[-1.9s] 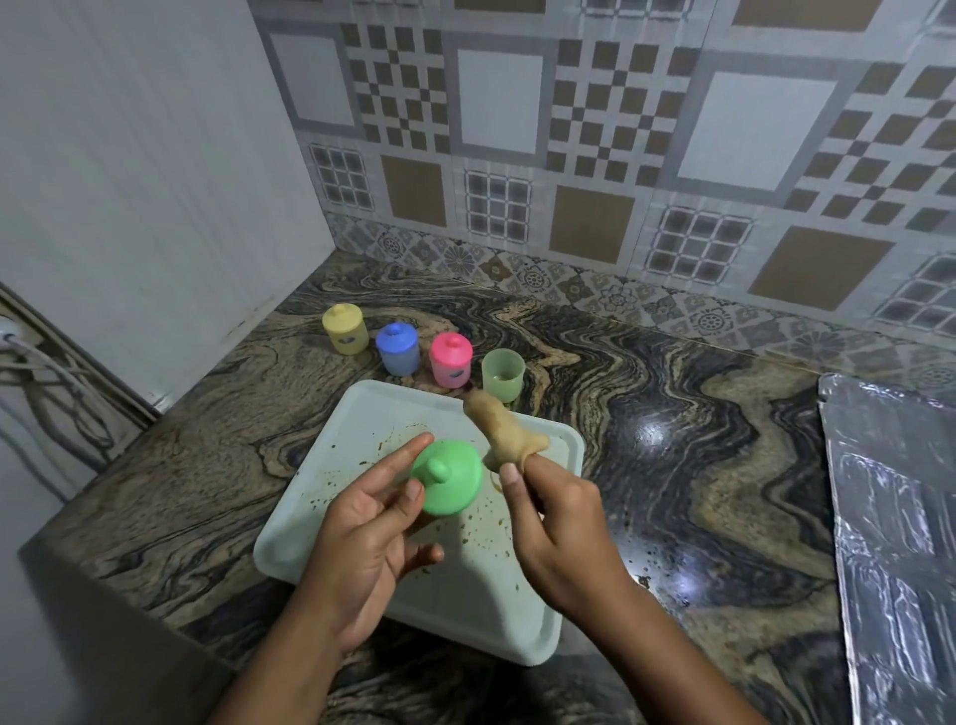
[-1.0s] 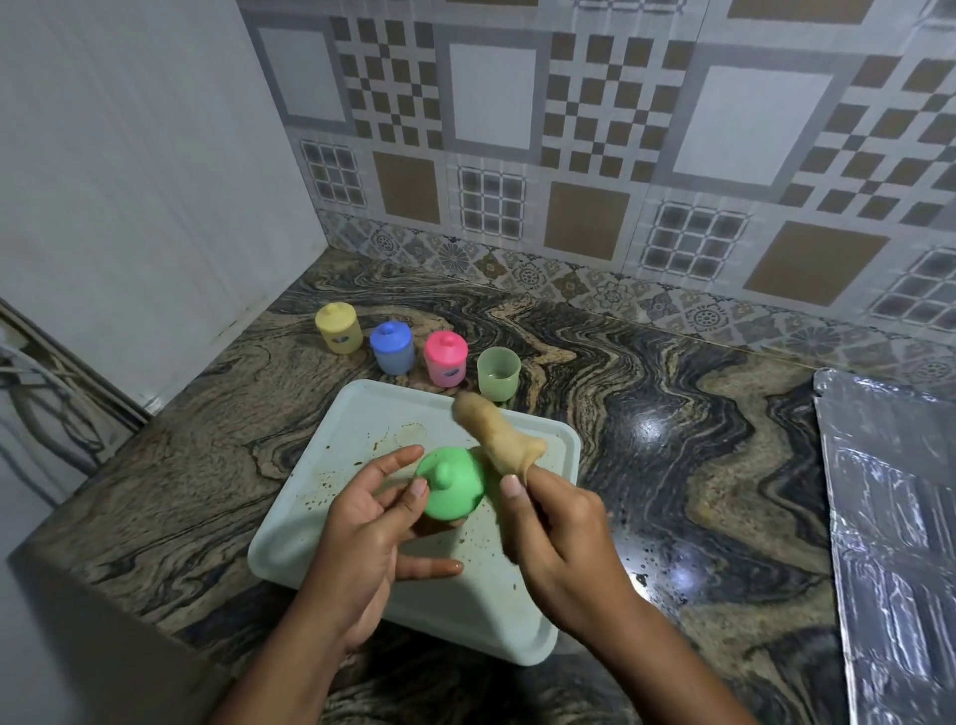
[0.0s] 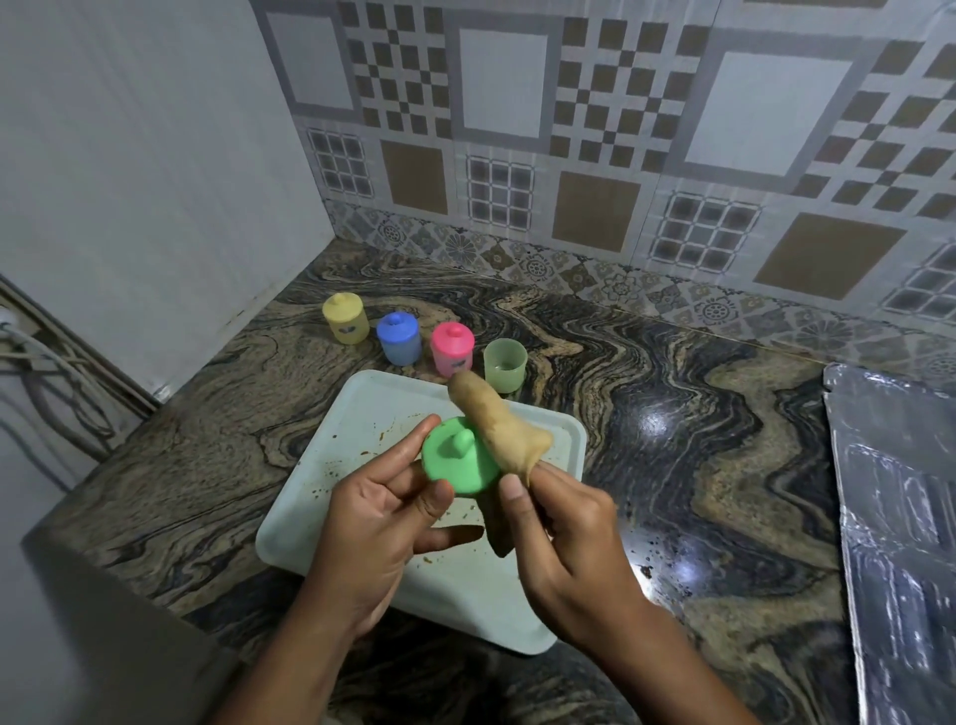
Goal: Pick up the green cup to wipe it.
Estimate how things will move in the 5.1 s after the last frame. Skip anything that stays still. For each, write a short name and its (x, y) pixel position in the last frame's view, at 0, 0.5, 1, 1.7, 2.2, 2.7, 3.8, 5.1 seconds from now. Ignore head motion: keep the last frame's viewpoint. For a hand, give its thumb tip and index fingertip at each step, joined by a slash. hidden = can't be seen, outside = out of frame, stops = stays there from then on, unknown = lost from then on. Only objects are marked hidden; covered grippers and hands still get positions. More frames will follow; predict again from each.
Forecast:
green cup lid: (459, 457) (453, 455) (455, 463) (474, 473) (476, 478) (468, 472) (472, 476) (479, 495)
tan wiping cloth: (502, 431) (498, 428) (491, 435) (495, 423) (485, 429) (498, 430) (494, 429) (512, 463)
left hand: (466, 486)/(441, 415) (464, 494)/(435, 420) (463, 492)/(447, 436) (466, 506)/(458, 451) (467, 508)/(459, 465) (446, 491)/(446, 462) (450, 507)/(452, 449) (478, 484)/(482, 463)
right hand: (509, 473)/(513, 523) (509, 476)/(516, 514) (495, 483)/(494, 503) (510, 462)/(509, 484) (510, 455)/(511, 488) (516, 458)/(535, 498) (516, 460)/(521, 499) (527, 456)/(520, 509)

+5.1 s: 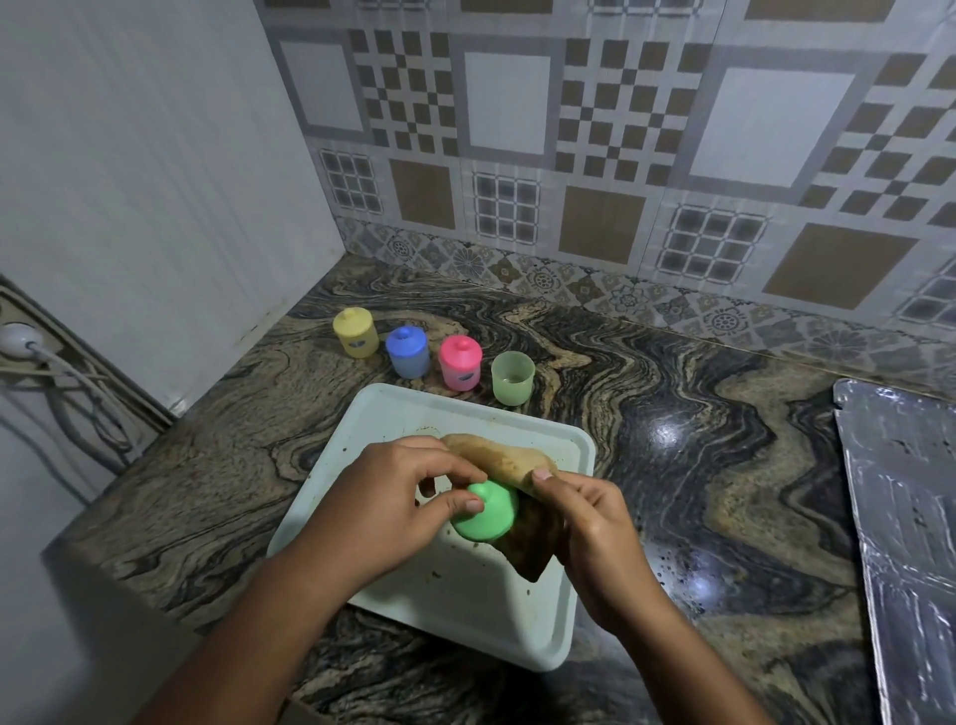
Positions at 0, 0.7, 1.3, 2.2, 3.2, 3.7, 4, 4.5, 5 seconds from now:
green cup lid: (485, 510) (468, 481) (496, 483) (482, 483) (471, 489) (507, 387) (517, 363) stops
tan wiping cloth: (518, 478) (534, 470) (528, 467) (563, 420) (531, 459) (563, 441) (573, 423) (580, 432) (563, 434)
left hand: (485, 499)/(489, 478) (443, 475)/(460, 463) (481, 485)/(471, 460) (467, 493)/(472, 461) (454, 502)/(457, 476) (502, 385)/(501, 364) (512, 356)/(510, 343) (523, 358)/(518, 343) (520, 373)/(511, 351)
right hand: (533, 471)/(527, 524) (550, 471)/(550, 526) (550, 464)/(528, 526) (570, 448)/(582, 498) (534, 457)/(545, 511) (577, 429)/(569, 481) (591, 410)/(583, 463) (590, 426)/(578, 462) (577, 425)/(575, 470)

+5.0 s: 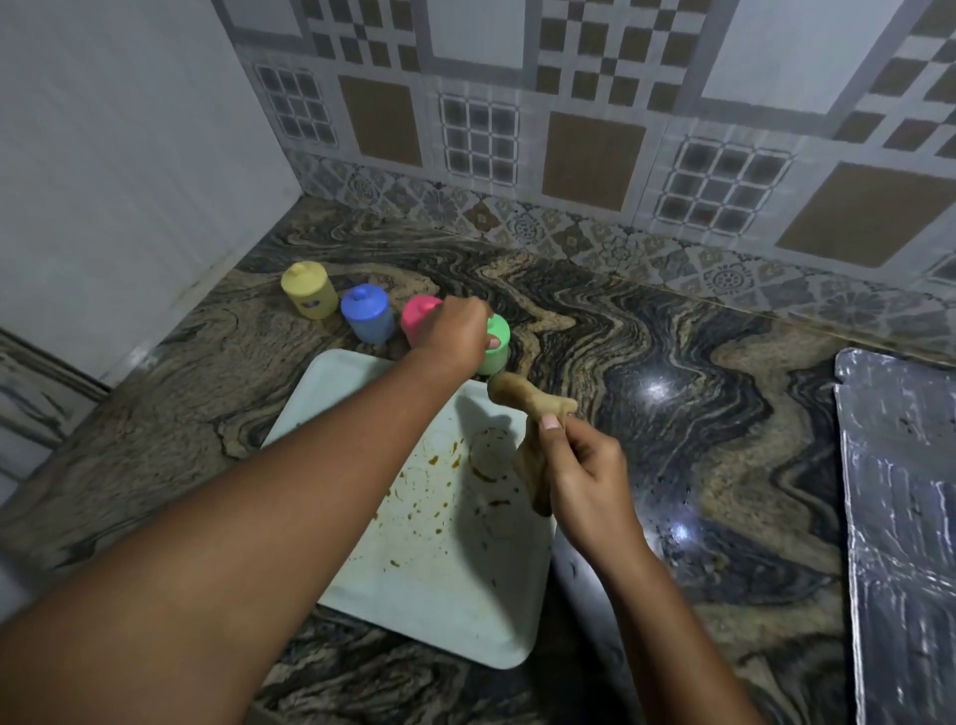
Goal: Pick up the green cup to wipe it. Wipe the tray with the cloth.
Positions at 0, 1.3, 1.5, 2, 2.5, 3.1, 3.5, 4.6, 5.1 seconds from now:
tan wiping cloth: (532, 423) (397, 484) (375, 472) (312, 394) (315, 400) (317, 395) (285, 459) (279, 573) (380, 472)
left hand: (492, 342)/(483, 316) (241, 487)/(240, 460) (226, 496)/(224, 469) (202, 478)/(201, 451) (267, 572)/(252, 461) (253, 575)/(246, 454) (255, 575)/(243, 455) (246, 585)/(243, 460) (278, 607)/(253, 451)
right hand: (547, 415)/(545, 462) (429, 447)/(392, 458) (403, 435)/(372, 449) (337, 352)/(333, 385) (314, 410)/(323, 365) (311, 420)/(325, 372) (279, 496)/(281, 455) (297, 597)/(270, 576) (384, 439)/(375, 450)

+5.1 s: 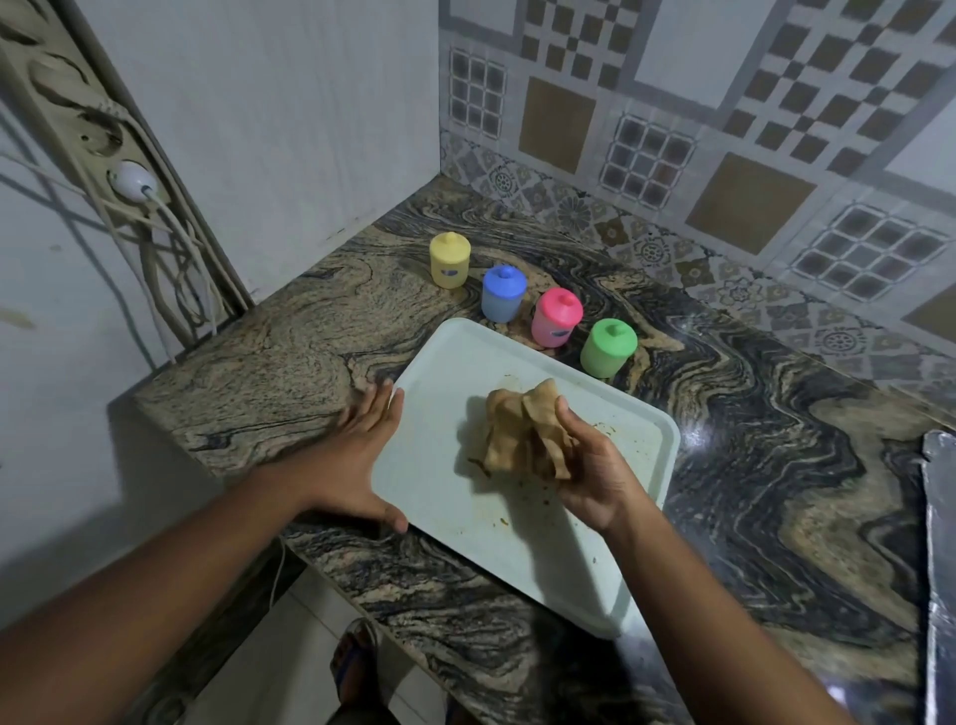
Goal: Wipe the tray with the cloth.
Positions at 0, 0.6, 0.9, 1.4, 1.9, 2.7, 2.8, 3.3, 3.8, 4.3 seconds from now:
tan wiping cloth: (526, 431) (570, 368) (495, 379) (468, 447) (453, 536) (485, 548) (506, 533) (637, 422) (583, 396) (557, 439)
left hand: (414, 528)/(401, 386) (421, 536)/(408, 392) (428, 536)/(405, 395) stops
right hand: (545, 400)/(518, 412) (567, 380)/(557, 354) (500, 410)/(500, 366) (481, 475)/(463, 436) (475, 567)/(446, 511) (512, 545)/(484, 548) (529, 523)/(502, 519) (651, 411)/(633, 410) (567, 425)/(569, 389) (551, 479)/(540, 429)

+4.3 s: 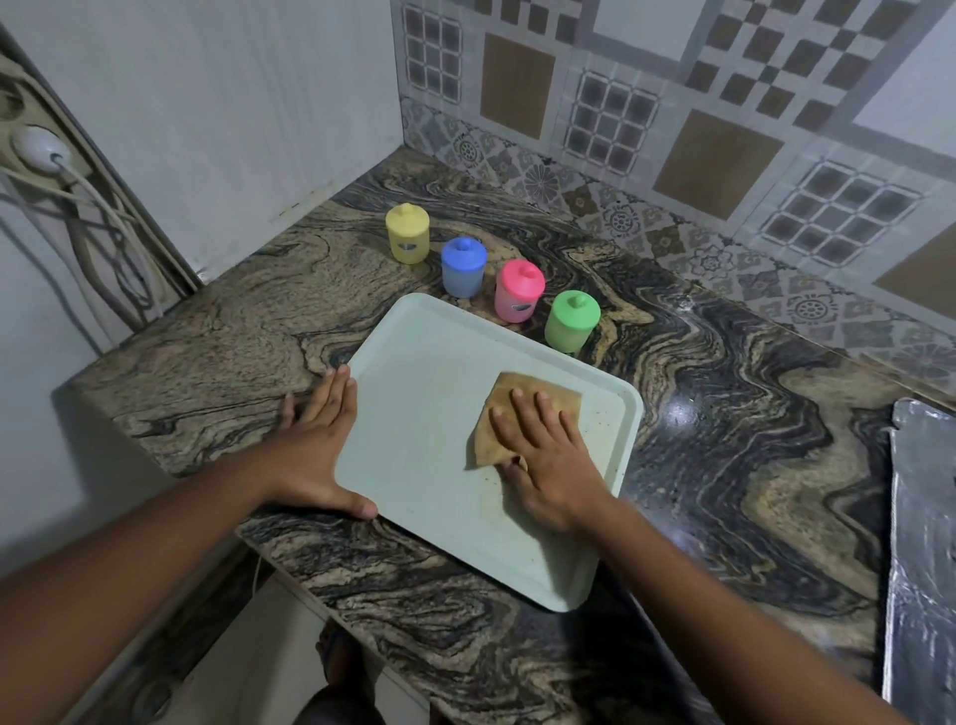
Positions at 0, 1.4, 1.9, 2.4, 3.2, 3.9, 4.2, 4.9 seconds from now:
tan wiping cloth: (515, 416) (464, 572) (465, 586) (538, 463) (553, 402) (565, 413) (542, 466) (507, 554)
left hand: (383, 516)/(355, 380) (386, 515)/(351, 380) (386, 515)/(350, 379) (393, 499)/(353, 377) (493, 499)/(467, 397) (503, 475)/(451, 399) (498, 470)/(445, 398) (499, 469)/(443, 398)
right hand: (508, 457)/(500, 407) (467, 611)/(461, 544) (493, 611)/(462, 587) (570, 435)/(559, 436) (548, 424)/(576, 386) (571, 438)/(573, 400) (546, 501)/(548, 463) (509, 606)/(507, 541)

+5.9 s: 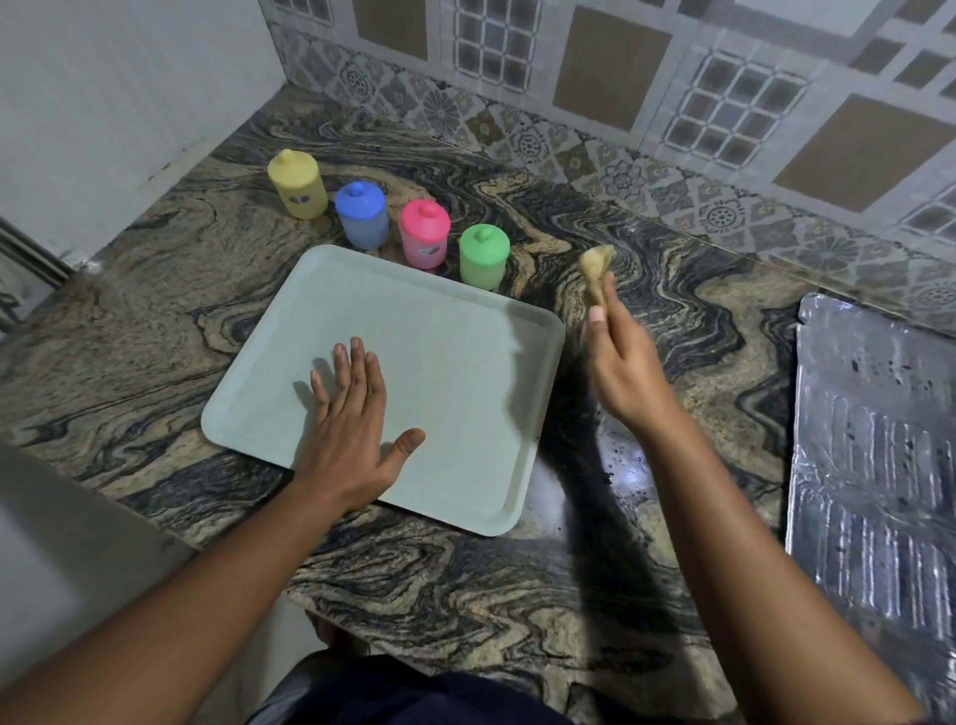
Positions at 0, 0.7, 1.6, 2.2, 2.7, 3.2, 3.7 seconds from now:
tan wiping cloth: (596, 274) (482, 450) (443, 534) (399, 285) (278, 297) (237, 400) (273, 458)
left hand: (420, 426)/(370, 356) (415, 417)/(359, 355) (416, 418)/(366, 353) (256, 439)/(205, 340) (251, 452)/(236, 352) (248, 455)/(234, 354) (247, 451)/(224, 351)
right hand: (585, 309)/(595, 269) (501, 485)/(502, 445) (461, 555)/(451, 516) (401, 290)/(395, 265) (287, 323)/(297, 296) (252, 427)/(251, 392) (308, 472)/(288, 436)

